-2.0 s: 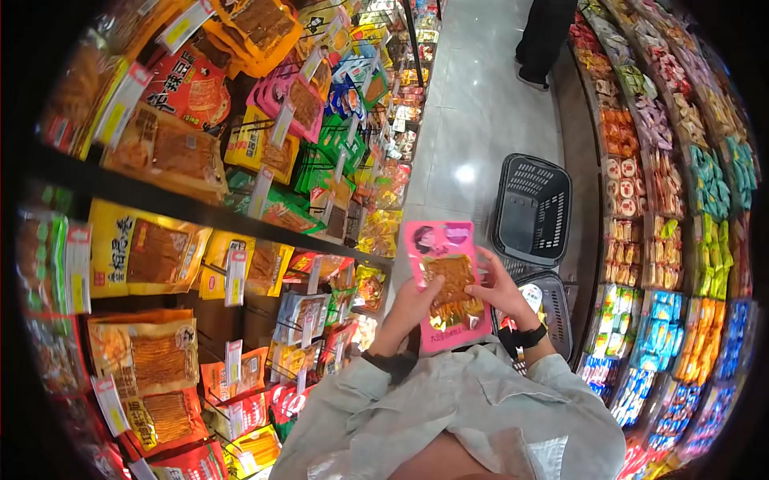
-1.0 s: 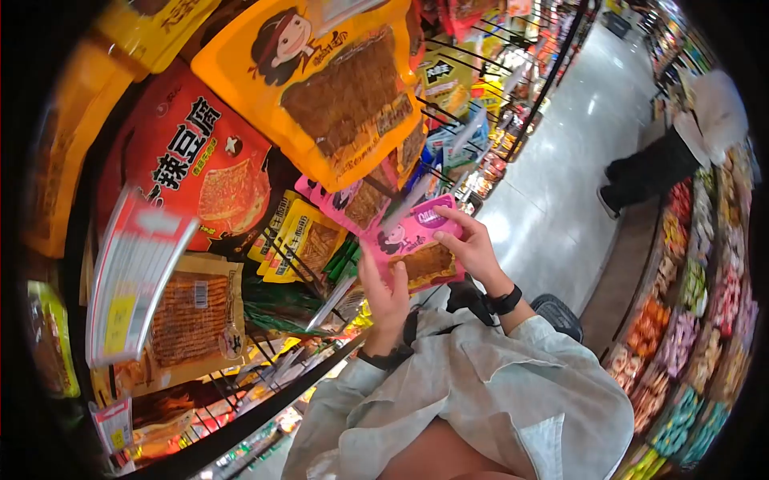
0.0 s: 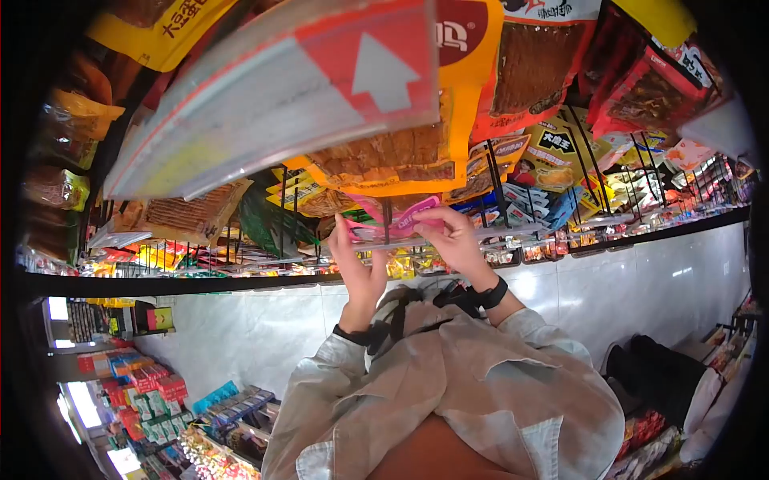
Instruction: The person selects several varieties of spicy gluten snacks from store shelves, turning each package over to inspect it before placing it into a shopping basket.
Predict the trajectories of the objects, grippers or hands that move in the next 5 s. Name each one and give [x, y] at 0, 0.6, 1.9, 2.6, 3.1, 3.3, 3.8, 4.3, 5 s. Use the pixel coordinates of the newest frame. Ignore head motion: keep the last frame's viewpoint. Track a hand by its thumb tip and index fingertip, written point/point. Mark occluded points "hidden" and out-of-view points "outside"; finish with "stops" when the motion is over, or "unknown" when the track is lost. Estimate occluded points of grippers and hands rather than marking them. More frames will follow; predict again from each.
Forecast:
pink snack packet: [394, 223] [387, 204] hidden hidden hidden hidden hidden hidden hidden
left hand: [372, 246]/[335, 217] [359, 299]/[359, 277] [329, 424]/[330, 420] [291, 425]/[290, 421] [312, 394]/[309, 390] [288, 401]/[290, 397] [331, 422]/[336, 420] [350, 403]/[356, 408] [345, 396]/[354, 394]
right hand: [418, 231]/[416, 217] [413, 203]/[414, 190] [270, 318]/[272, 319] [242, 331]/[244, 327] [225, 395]/[227, 394] [226, 386]/[228, 384] [265, 382]/[258, 376] [279, 374]/[272, 375] [277, 370]/[271, 371]

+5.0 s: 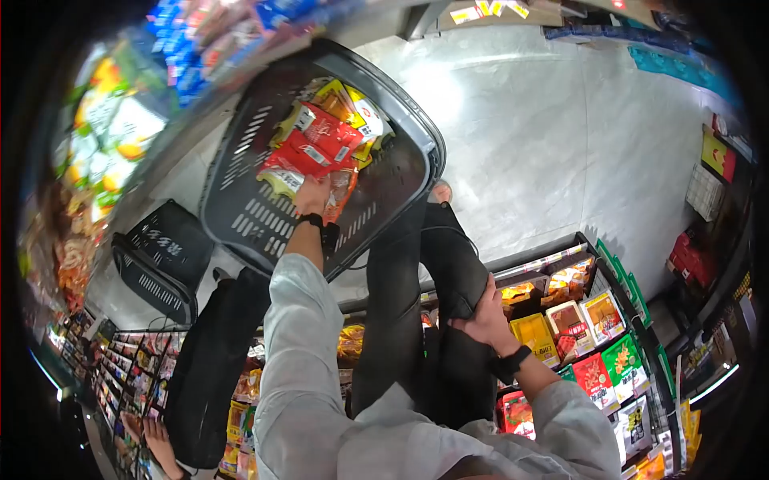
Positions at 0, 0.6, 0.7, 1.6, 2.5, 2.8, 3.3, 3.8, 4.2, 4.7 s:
white spicy gluten packet: [288, 182] [367, 361] [563, 474] [657, 437] [629, 469] [611, 473] [608, 469] [640, 443] [641, 426] [625, 444]
left hand: [328, 176]/[316, 181] [366, 454]/[349, 440] outside [654, 464]/[659, 460] [650, 478]/outside outside outside [659, 454]/[650, 461] [658, 435]/[650, 439] [638, 453]/[632, 462]
right hand: [455, 322]/[495, 273] [565, 413]/[565, 375] outside/[599, 447] [648, 468]/[654, 452] outside outside outside/[594, 473] [640, 465]/[639, 456] [633, 453]/[633, 448] [617, 466]/[616, 462]

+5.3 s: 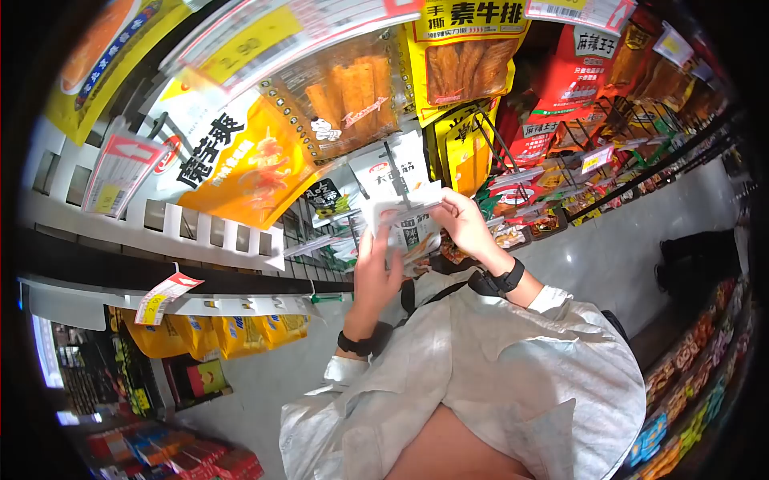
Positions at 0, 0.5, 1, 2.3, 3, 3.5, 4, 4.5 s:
white spicy gluten packet: [406, 224] [399, 174] [389, 186] stops
red Mala Prince packet: hidden hidden hidden [570, 362] [570, 362] [572, 356] [575, 341] [599, 364]
red Mala Prince packet: [584, 343] [584, 343] [584, 343] [584, 343] [584, 343] [584, 343] [601, 335] [601, 339]
left hand: [401, 252]/[388, 223] [400, 221]/[376, 176] [415, 360]/[416, 355] [494, 337]/[491, 337] [452, 439]/[446, 438] [501, 442]/[489, 446] [497, 437]/[487, 440] [478, 422]/[476, 419]
right hand: [431, 209]/[422, 197] [447, 209]/[455, 198] [509, 410]/[510, 413] [570, 380]/[567, 382] [574, 359]/[573, 358] [577, 347]/[575, 346] [578, 348]/[577, 348] [609, 363]/[602, 361]

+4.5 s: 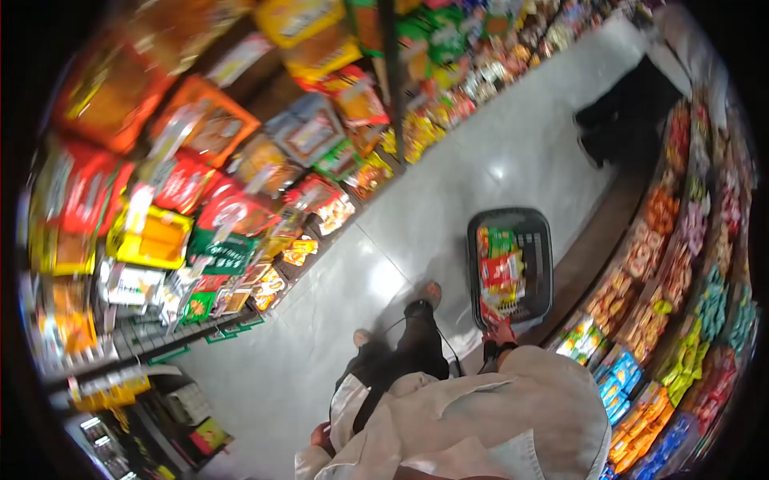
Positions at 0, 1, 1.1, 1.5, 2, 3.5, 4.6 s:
red Mala Prince packet: [491, 317] [244, 419] [238, 425] [295, 399] [393, 411] [290, 466] [295, 369]
left hand: [323, 425]/[327, 420] [227, 418]/[236, 403] [221, 423]/[235, 407] [287, 397]/[298, 385] [389, 395]/[387, 374] outside/[287, 475] [305, 423]/[291, 411]
right hand: [500, 315]/[491, 315] [272, 448]/[266, 442] [275, 452]/[266, 444] [312, 410]/[298, 390] [390, 394]/[361, 380] [292, 464]/[292, 457] [320, 388]/[311, 363]

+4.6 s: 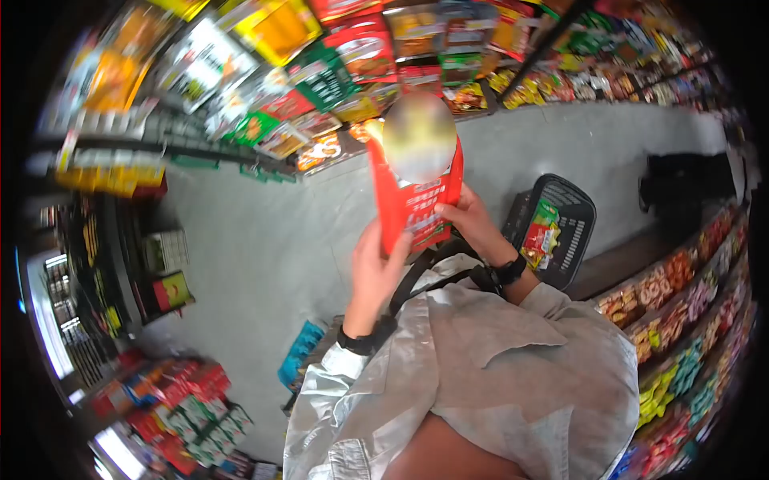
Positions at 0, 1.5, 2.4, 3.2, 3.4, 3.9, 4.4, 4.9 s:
red Mala Prince packet: [416, 180] [407, 23] [351, 28] [350, 14] [359, 6] [363, 9] [356, 2] [350, 4]
left hand: [409, 237]/[396, 219] [385, 24]/[381, 24] [353, 25]/[347, 30] outside outside outside outside outside
right hand: [439, 207]/[433, 183] outside outside outside outside outside outside outside

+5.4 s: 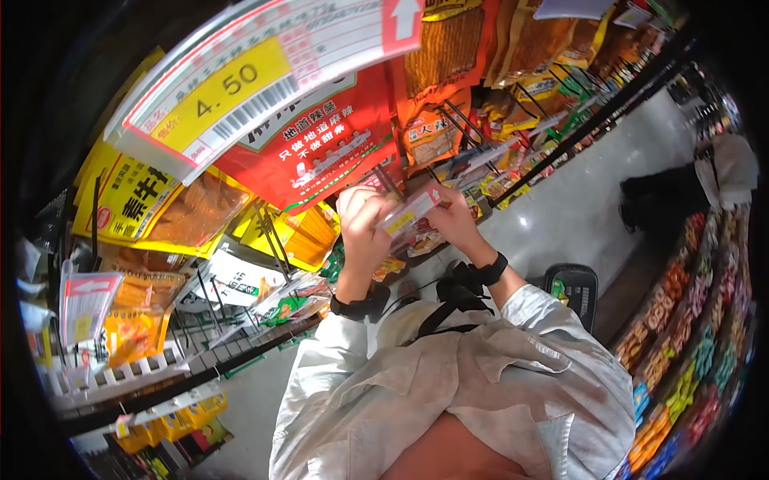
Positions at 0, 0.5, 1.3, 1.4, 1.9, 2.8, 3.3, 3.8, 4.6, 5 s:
red Mala Prince packet: [396, 214] [379, 198] [383, 187] stops
orange snack packet: hidden hidden [549, 291] [549, 291] [549, 291] [544, 287] [542, 292] [545, 296] [600, 314] [592, 377]
left hand: [392, 206]/[388, 204] [376, 196]/[375, 188] [395, 269]/[380, 263] [421, 302]/[417, 294] [500, 359]/[487, 345] [514, 360]/[512, 336] [512, 359]/[511, 335] [508, 361]/[507, 335] [514, 337]/[503, 325] [569, 392]/[572, 369]
right hand: [420, 209]/[414, 196] [418, 201]/[422, 185] [517, 388]/[517, 388] [505, 406]/[504, 408] [546, 369]/[541, 370] [533, 286]/[531, 286] [531, 294]/[529, 296] [537, 298]/[536, 300] [590, 327]/[590, 326] [584, 385]/[585, 379]

